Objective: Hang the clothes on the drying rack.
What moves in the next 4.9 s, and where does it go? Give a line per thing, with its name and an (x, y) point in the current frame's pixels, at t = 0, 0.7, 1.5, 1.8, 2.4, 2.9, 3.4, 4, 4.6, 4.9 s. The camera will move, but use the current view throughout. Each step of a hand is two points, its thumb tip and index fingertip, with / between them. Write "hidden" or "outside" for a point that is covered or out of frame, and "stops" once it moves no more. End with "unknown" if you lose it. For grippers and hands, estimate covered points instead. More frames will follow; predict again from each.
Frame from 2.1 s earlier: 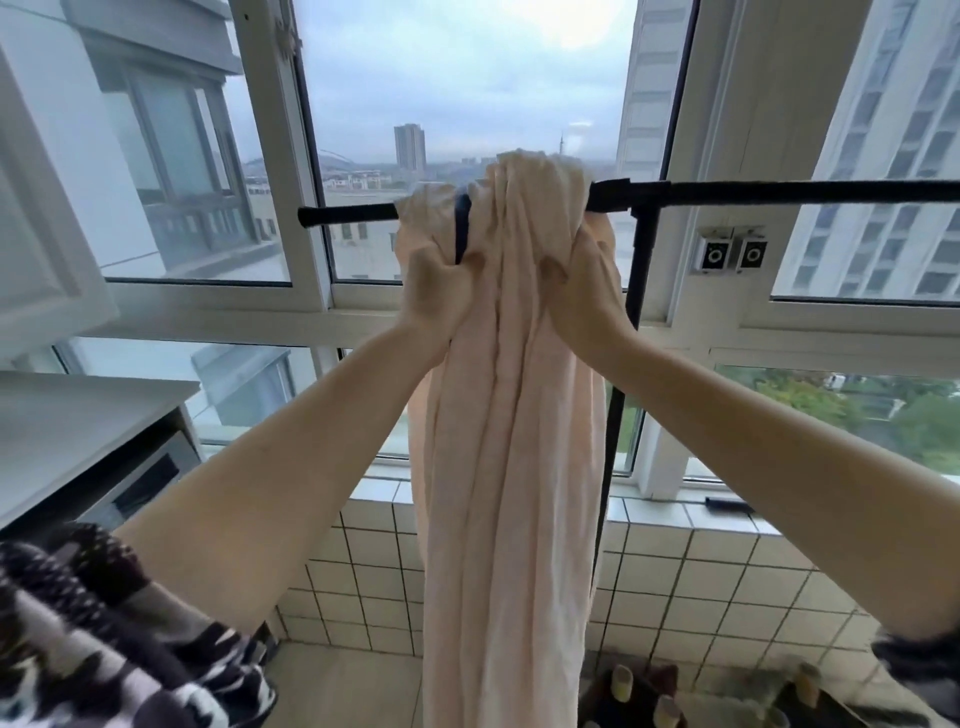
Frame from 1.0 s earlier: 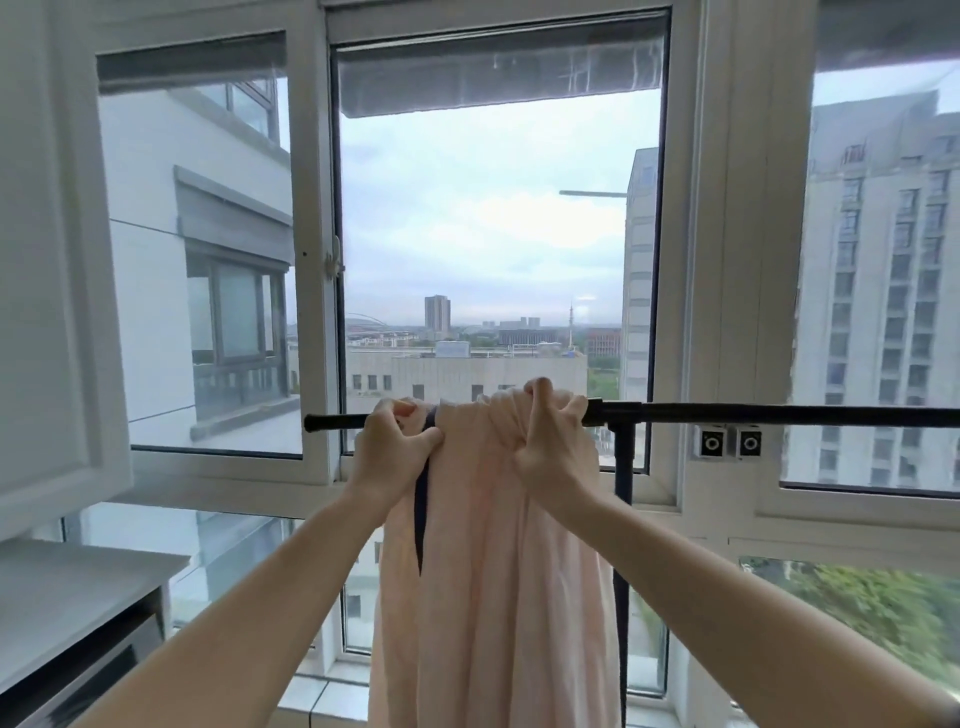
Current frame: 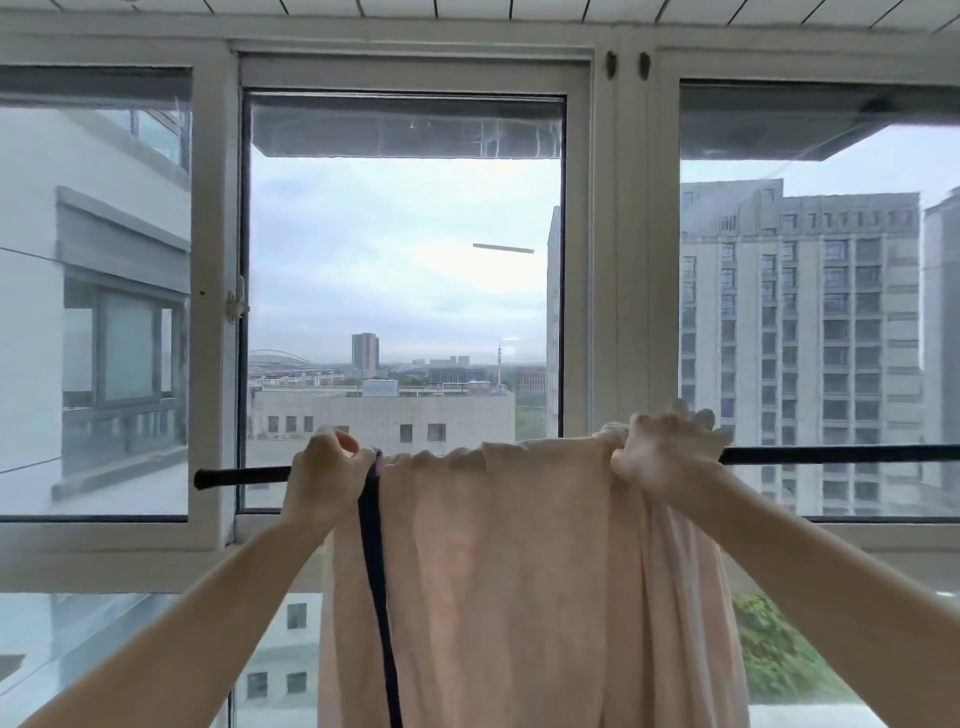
peach fabric sheet with navy trim: (528, 600) (452, 590) (291, 643) (248, 679) (263, 701) (268, 709) (308, 691) (428, 656) (455, 603) (450, 591)
left hand: (372, 448)/(354, 449) (301, 429)/(303, 440) (237, 467)/(246, 471) (211, 463)/(231, 468) (210, 491)/(209, 483) (206, 515)/(200, 505) (212, 482)/(222, 470) (253, 464)/(267, 459) (320, 455)/(322, 463) (326, 444)/(331, 455)
right hand: (627, 451)/(643, 443) (399, 444)/(419, 468) (260, 468)/(270, 468) (179, 492)/(206, 513) (220, 482)/(212, 472) (182, 515)/(186, 514) (292, 468)/(310, 459) (372, 454)/(392, 453) (441, 428)/(438, 431) (450, 436)/(479, 459)

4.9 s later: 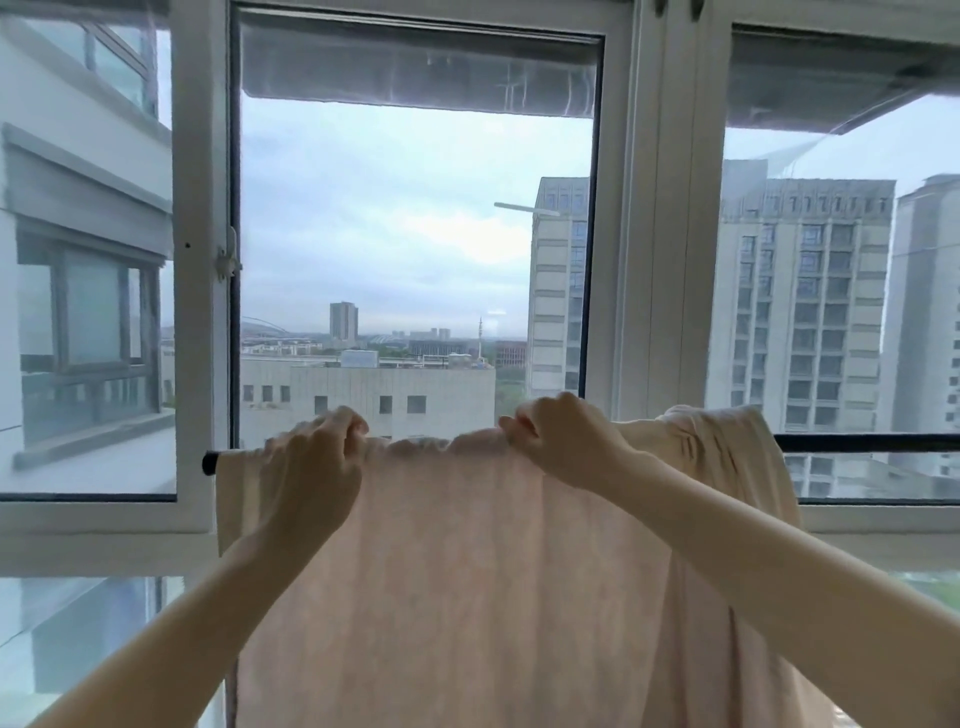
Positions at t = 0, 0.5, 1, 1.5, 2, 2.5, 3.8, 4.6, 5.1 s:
peach fabric sheet with navy trim: (510, 593) (536, 574) (602, 572) (664, 567) (688, 572) (693, 559) (729, 544) (826, 561) (883, 577)
left hand: (357, 424)/(362, 436) (561, 432)/(553, 427) (542, 416)/(539, 452) (555, 415)/(561, 451) (713, 429)/(694, 434) (681, 406)/(677, 423) (682, 421)/(696, 429) (863, 425)/(847, 423) (818, 407)/(826, 415)
right hand: (502, 416)/(534, 442) (650, 420)/(665, 442) (704, 422)/(678, 420) (783, 403)/(767, 411) (772, 443)/(792, 437) (827, 387)/(814, 409) (927, 407)/(913, 419) (956, 460)/outside (946, 435)/(930, 439)

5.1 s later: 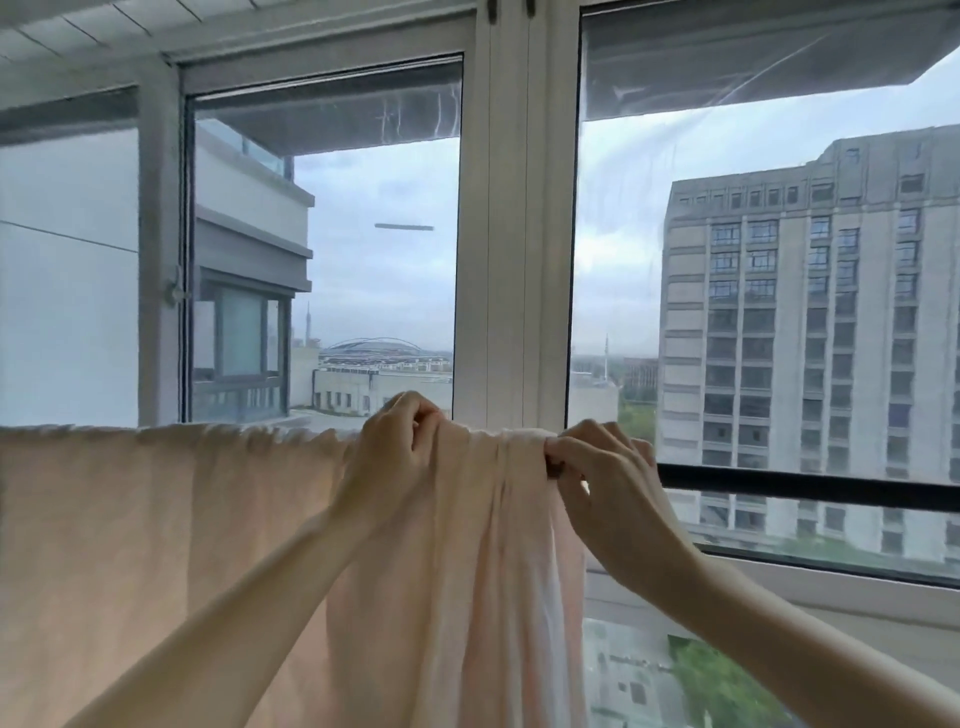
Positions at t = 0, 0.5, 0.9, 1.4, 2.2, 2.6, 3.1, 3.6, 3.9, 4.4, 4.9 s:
peach fabric sheet with navy trim: (360, 600) (281, 569) (248, 562) (242, 563) (265, 566) (363, 527) (411, 556) (412, 558) (447, 558) (469, 588) (528, 584)
left hand: (431, 417)/(435, 426) (366, 387)/(377, 394) (353, 386)/(363, 393) (347, 387)/(359, 395) (356, 385)/(367, 394) (364, 378)/(373, 387) (443, 414)/(443, 425) (440, 404)/(439, 419) (490, 412)/(486, 425) (479, 430)/(487, 434) (915, 583)/(843, 525)
right hand: (562, 458)/(537, 461) (463, 427)/(420, 408) (436, 439)/(403, 417) (412, 440)/(397, 424) (440, 402)/(430, 416) (668, 326)/(661, 335) (649, 416)/(638, 422) (622, 416)/(651, 455) (691, 401)/(720, 435) (831, 456)/(795, 471) (877, 511)/(856, 481)

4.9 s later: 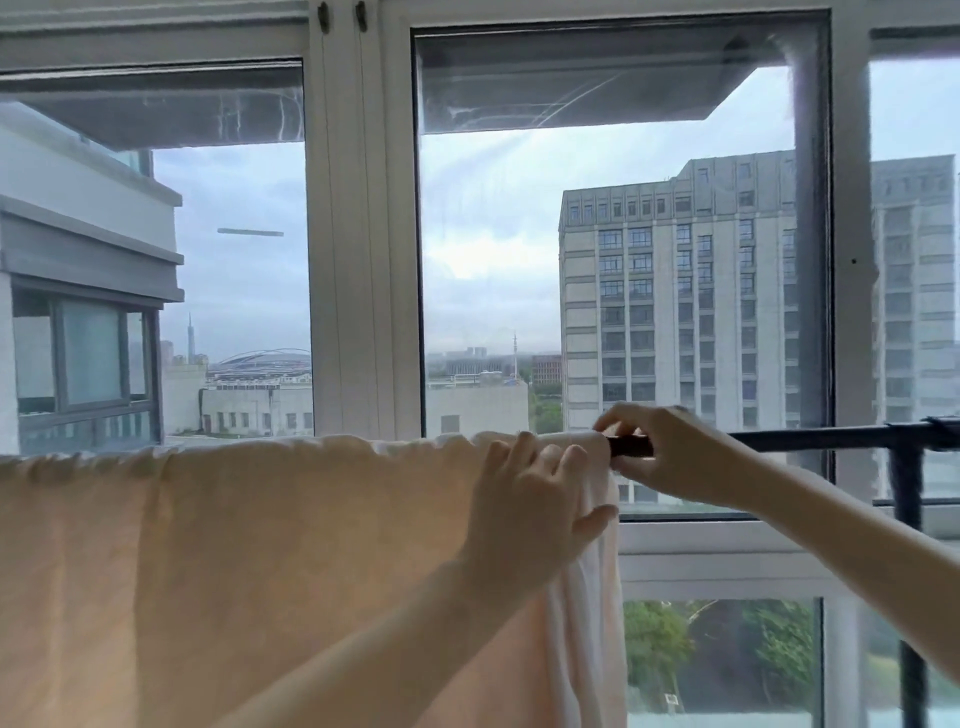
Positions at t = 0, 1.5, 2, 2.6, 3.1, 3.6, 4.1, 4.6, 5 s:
peach fabric sheet with navy trim: (315, 570) (85, 588) (81, 604) (131, 596) (225, 578) (115, 548) outside (7, 620) outside
left hand: (612, 514)/(573, 477) (169, 403)/(163, 408) (196, 451)/(224, 431) (200, 422)/(213, 464) (230, 422)/(240, 458) (273, 426)/(273, 442) (210, 394)/(208, 402) (114, 409)/(134, 427) (103, 405)/(111, 416)
right hand: (604, 463)/(592, 442) (263, 421)/(254, 402) (287, 448)/(283, 433) (374, 413)/(385, 425) (507, 390)/(513, 405) (419, 364)/(426, 371) (281, 375)/(274, 368) (162, 457)/(189, 452) (223, 398)/(225, 418)

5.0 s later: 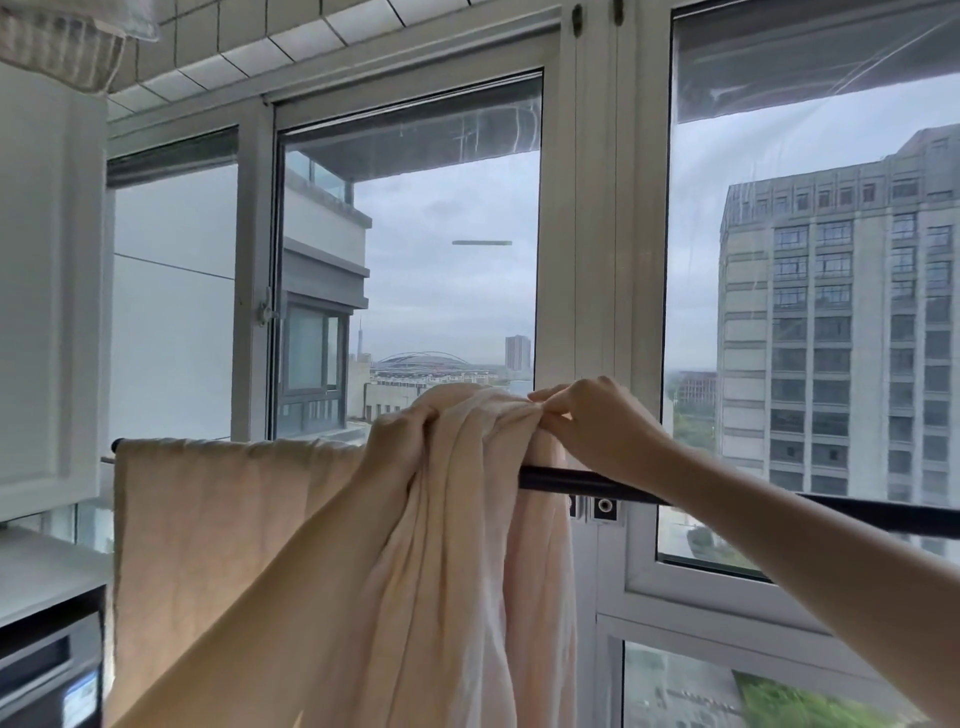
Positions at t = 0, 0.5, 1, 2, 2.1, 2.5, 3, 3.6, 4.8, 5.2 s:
peach fabric sheet with navy trim: (375, 600) (456, 595) (578, 614) (673, 643) (662, 648) (651, 639) (640, 642) (645, 632) (615, 602) (551, 591)
left hand: (435, 405)/(446, 417) (544, 393)/(542, 404) (658, 389)/(648, 374) (735, 454)/(682, 492) (730, 453)/(682, 494) (670, 398)/(662, 443) (693, 464)/(683, 481) (636, 442)/(631, 463) (958, 513)/(853, 531) (803, 504)/(793, 500)
right hand: (540, 408)/(535, 429) (646, 431)/(668, 434) (837, 410)/(857, 417) (926, 494)/(909, 490) (907, 498)/(905, 490) (950, 464)/outside (909, 484)/(914, 485) outside (934, 375)/(885, 361) (853, 436)/(818, 367)

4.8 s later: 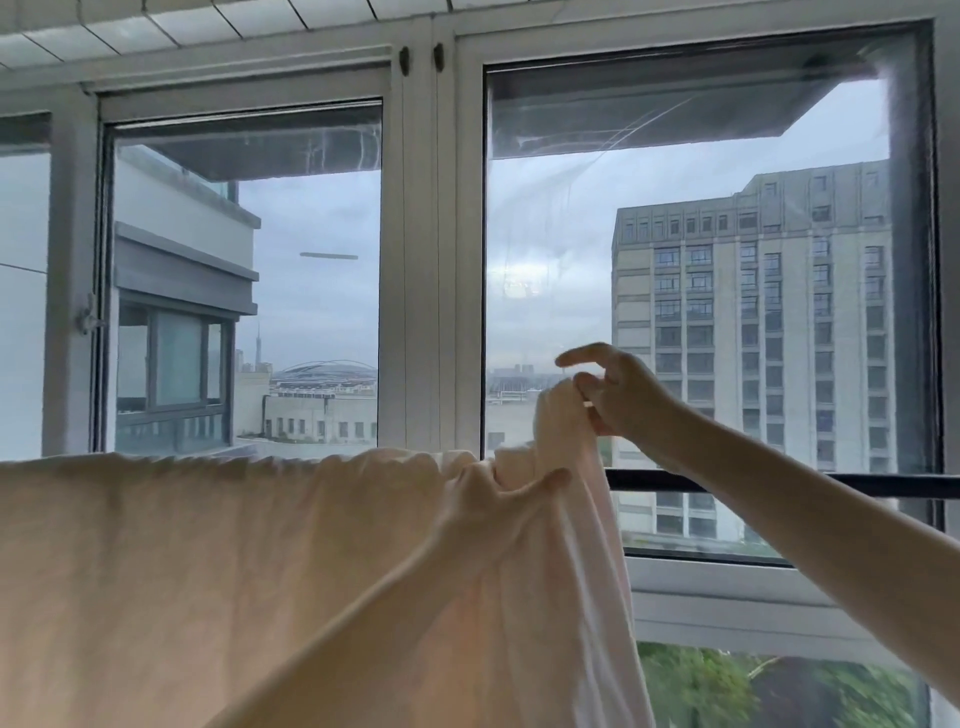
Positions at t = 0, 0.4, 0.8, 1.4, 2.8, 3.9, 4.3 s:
peach fabric sheet with navy trim: (330, 570) (271, 568) (269, 592) (181, 561) (336, 527) (376, 612) (404, 610)
left hand: (568, 474)/(525, 495) (490, 478)/(487, 475) (384, 399)/(389, 404) (318, 376)/(320, 356) (551, 416)/(545, 421) (370, 456)/(386, 466) (356, 470)/(370, 467)
right hand: (577, 377)/(554, 367) (533, 424)/(508, 372) (445, 509)/(448, 470) (390, 395)/(390, 403) (619, 400)/(602, 419) (636, 409)/(641, 448) (702, 405)/(698, 438)

